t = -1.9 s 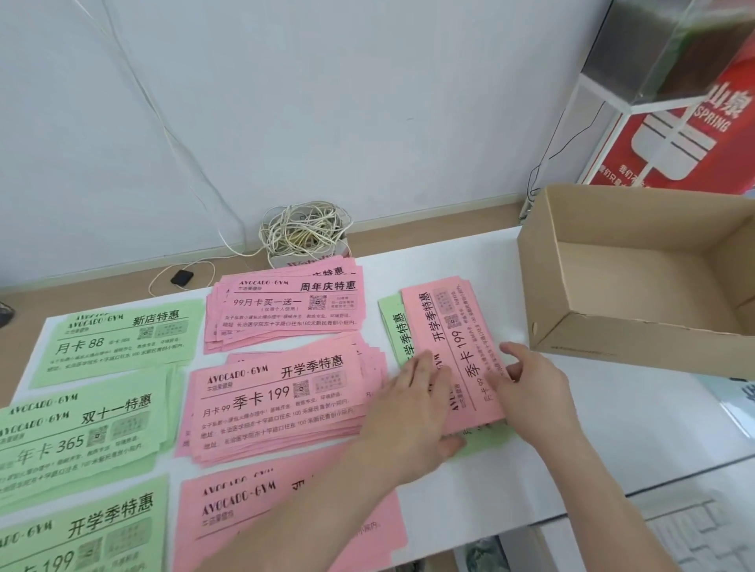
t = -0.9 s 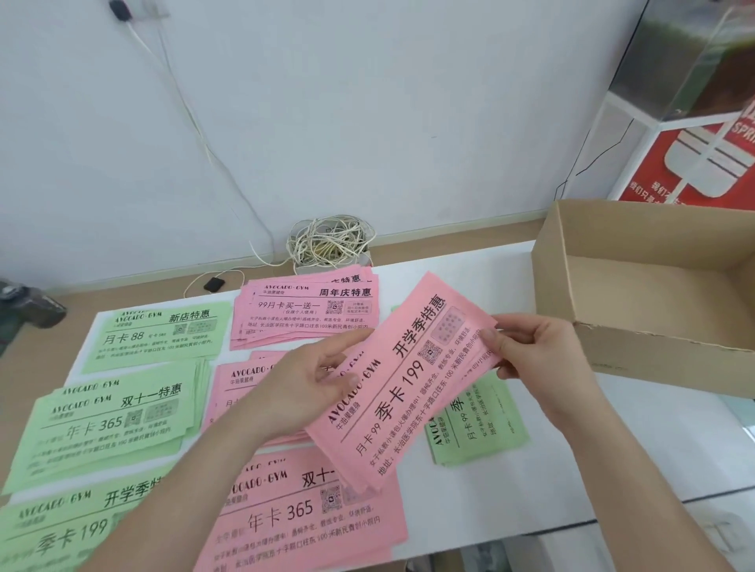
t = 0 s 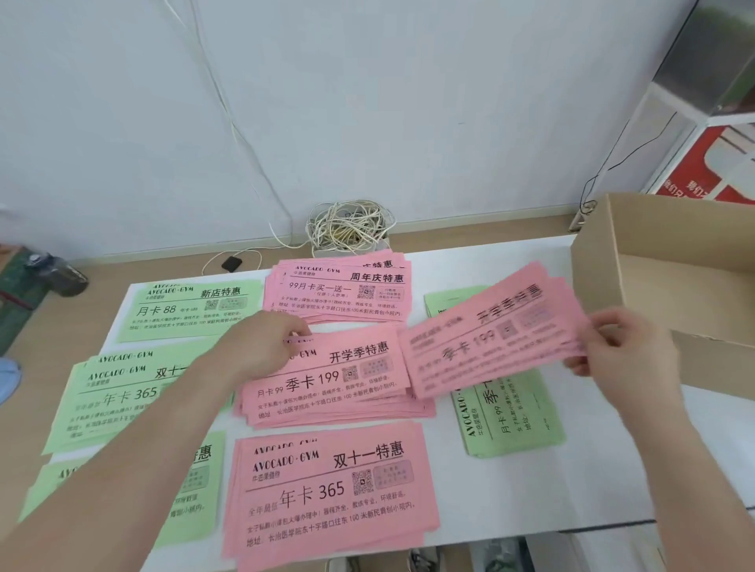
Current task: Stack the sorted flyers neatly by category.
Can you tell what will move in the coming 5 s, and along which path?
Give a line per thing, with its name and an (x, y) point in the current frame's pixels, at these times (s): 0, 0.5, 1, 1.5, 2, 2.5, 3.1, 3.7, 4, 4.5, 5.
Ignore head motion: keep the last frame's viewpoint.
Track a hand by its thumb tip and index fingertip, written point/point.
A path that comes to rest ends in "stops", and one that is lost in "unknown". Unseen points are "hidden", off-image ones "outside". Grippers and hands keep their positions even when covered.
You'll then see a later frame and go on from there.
pink 199 flyers: (493, 333) (357, 329) (269, 342) (269, 339) (332, 359) (413, 354) stops
green 199 flyers: (501, 401) (501, 401) (501, 401) (501, 401) (501, 401) (517, 362) (530, 363) (518, 354) (512, 364) (440, 299) (390, 388)
left hand: (298, 345)/(308, 333) (297, 313)/(310, 318) (243, 342)/(240, 317) (258, 345)/(254, 314) (289, 370)/(310, 348) (477, 431)/(496, 379) (470, 396)/(505, 371) (497, 362)/(491, 338) (485, 375)/(486, 347) (423, 322)/(422, 275) (365, 372)/(376, 328)
right hand: (585, 328)/(581, 331) (482, 338)/(483, 342) (423, 350)/(419, 355) (412, 364)/(409, 370) (489, 432)/(518, 351) (512, 478)/(531, 429) (540, 384)/(561, 362) (547, 392)/(561, 348) (534, 395)/(559, 345) (560, 389)/(553, 386) (436, 398)/(425, 363)

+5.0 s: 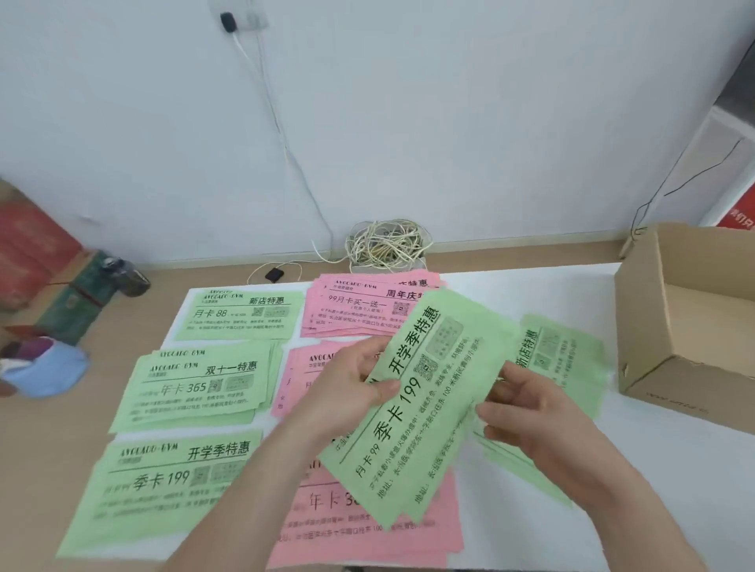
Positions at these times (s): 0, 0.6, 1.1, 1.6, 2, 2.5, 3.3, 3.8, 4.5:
green 199 flyers: (419, 401) (213, 402) (143, 445) (172, 487) (173, 475) stops
green 88 flyers: (557, 383) (557, 383) (557, 383) (557, 383) (557, 383) (542, 392) (547, 396) (476, 410) (401, 403)
left hand: (395, 384)/(408, 343) (138, 405)/(151, 390) (75, 460)/(86, 425) (91, 508)/(135, 447) (317, 445)/(343, 430) (508, 461)/(531, 416) (538, 434)/(522, 358) (435, 393)/(477, 379) (321, 381)/(328, 362)
right hand: (463, 414)/(453, 380) (293, 393)/(286, 377) (211, 420)/(214, 382) (241, 469)/(249, 443) (453, 437)/(496, 372) (545, 467)/(560, 449) (562, 438)/(577, 400) (570, 378)/(567, 353) (597, 421)/(586, 417)

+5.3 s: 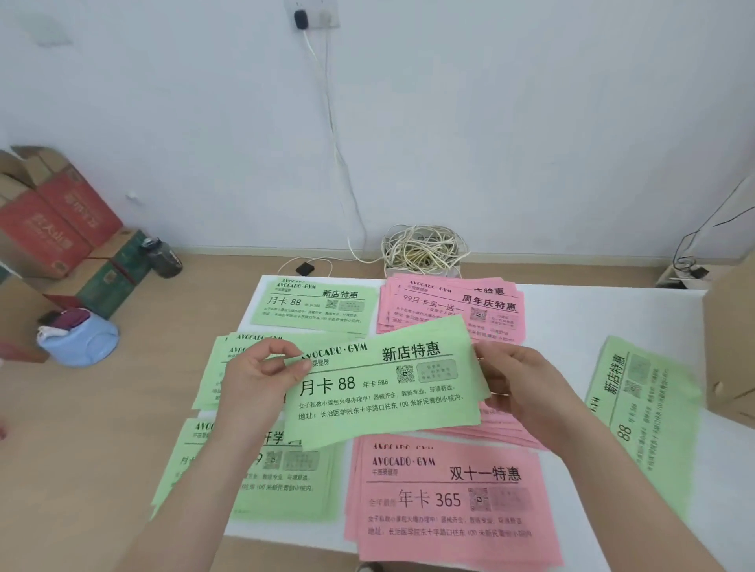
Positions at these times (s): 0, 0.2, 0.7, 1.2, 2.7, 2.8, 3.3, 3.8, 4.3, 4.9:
green 88 flyers: (383, 383) (337, 367) (297, 306) (313, 309) (301, 299) stops
green 88 flyers: (646, 419) (646, 419) (646, 419) (646, 419) (648, 448) (653, 450) (642, 470) (668, 466) (659, 479) (671, 496)
left hand: (311, 366)/(303, 361) (266, 340)/(255, 325) (248, 285)/(254, 275) (301, 315)/(303, 305) (665, 534)/(645, 434) (675, 536)/(644, 432) (605, 437)/(622, 376) (676, 516)/(669, 429) (640, 473)/(683, 398) outside/(674, 517)
right hand: (474, 348)/(456, 360) (405, 357)/(398, 350) (365, 333)/(360, 311) (432, 372)/(437, 329) (724, 436)/(714, 424) (735, 428)/(727, 434) (712, 458)/(725, 421) (731, 429)/(720, 415) (703, 473)/(721, 438) (745, 474)/(741, 466)

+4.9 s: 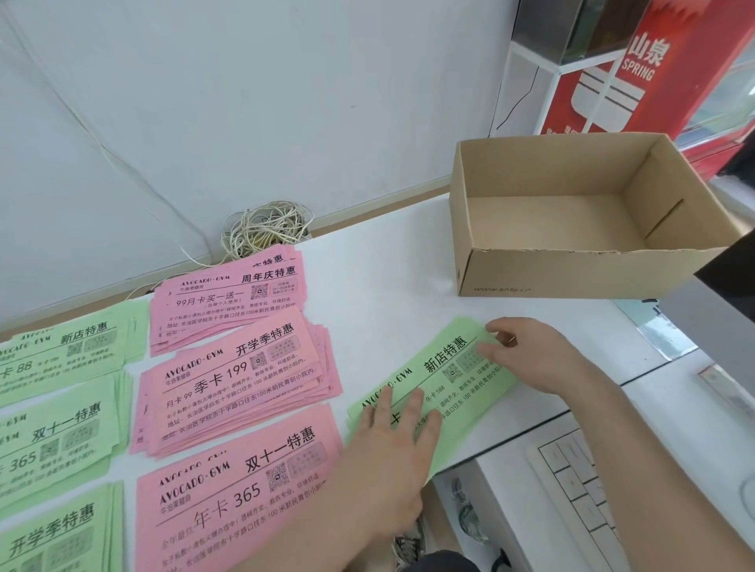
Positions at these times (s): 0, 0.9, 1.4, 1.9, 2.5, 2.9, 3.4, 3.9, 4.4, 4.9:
green 88 flyers: (439, 383) (433, 346) (192, 370) outside (38, 358) (44, 360) stops
green 365 flyer stack: (57, 446) (57, 446) (57, 446) (57, 446) (57, 446) (49, 460) (40, 458) (25, 465) outside outside
left hand: (413, 479)/(436, 402) (329, 356)/(321, 325) (100, 437)/(80, 385) outside outside outside outside outside outside outside
right hand: (475, 341)/(481, 332) (510, 330)/(501, 311) (294, 360)/(266, 336) (85, 348)/(85, 308) (93, 355)/(103, 335) (71, 426)/(99, 369) (75, 425)/(97, 381) (70, 437)/(89, 385) (47, 408)/outside (25, 425)/outside

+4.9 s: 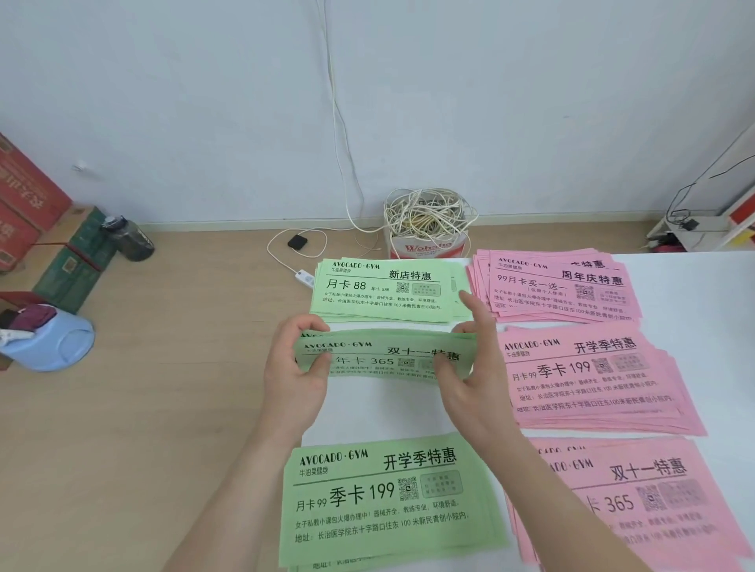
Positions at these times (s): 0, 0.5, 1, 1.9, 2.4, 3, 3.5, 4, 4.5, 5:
green 365 flyer stack: (383, 354) (383, 355) (383, 350) (384, 377) stops
green 199 flyer stack: (385, 500) (385, 500) (385, 500) (389, 503) (378, 500) (395, 477) (393, 461) (400, 476) (403, 482) (388, 501)
left hand: (326, 357)/(327, 328) (319, 362)/(325, 338) (321, 368)/(316, 331) (314, 452)/(286, 425) (318, 499)/(303, 487) (315, 487)/(303, 476) (336, 468)/(313, 421) (325, 434)/(322, 450) (364, 495)/(325, 448) (316, 489)/(305, 459)
right hand: (441, 355)/(452, 296) (446, 366)/(431, 327) (447, 368)/(459, 309) (461, 440)/(465, 387) (450, 501)/(457, 426) (483, 480)/(497, 428) (473, 472)/(488, 413) (479, 442)/(474, 451) (493, 450)/(491, 475) (440, 498)/(457, 429)

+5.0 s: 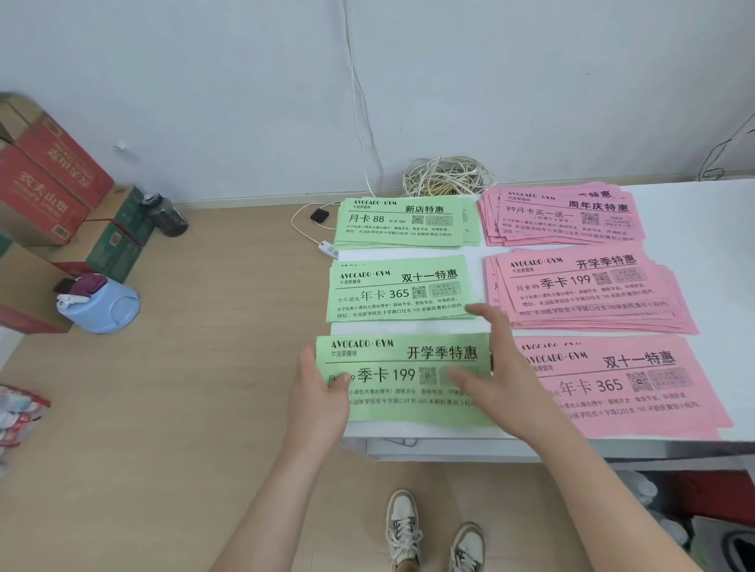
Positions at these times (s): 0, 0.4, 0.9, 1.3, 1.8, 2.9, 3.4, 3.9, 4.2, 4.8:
green 199 flyer stack: (403, 377) (411, 383) (412, 392) stops
green 88 flyer stack: (406, 223) (406, 223) (406, 223) (406, 223) (406, 223) (406, 223) (406, 223) (406, 223) (406, 223) (389, 225)
left hand: (343, 368)/(334, 344) (384, 438)/(351, 344) (384, 439)/(388, 344) (376, 438)/(388, 344) (394, 377)/(370, 308) (374, 290)/(353, 237) (373, 324)/(388, 252) (369, 324)/(371, 246) (377, 295)/(367, 233) (353, 229)/(349, 220)
right hand: (446, 363)/(461, 309) (470, 363)/(458, 320) (431, 408)/(444, 324) (453, 442)/(429, 343) (466, 358)/(471, 309) (437, 307)/(441, 244) (438, 328)/(427, 250) (437, 328)/(426, 250) (427, 297)/(429, 237) (456, 235)/(451, 207)

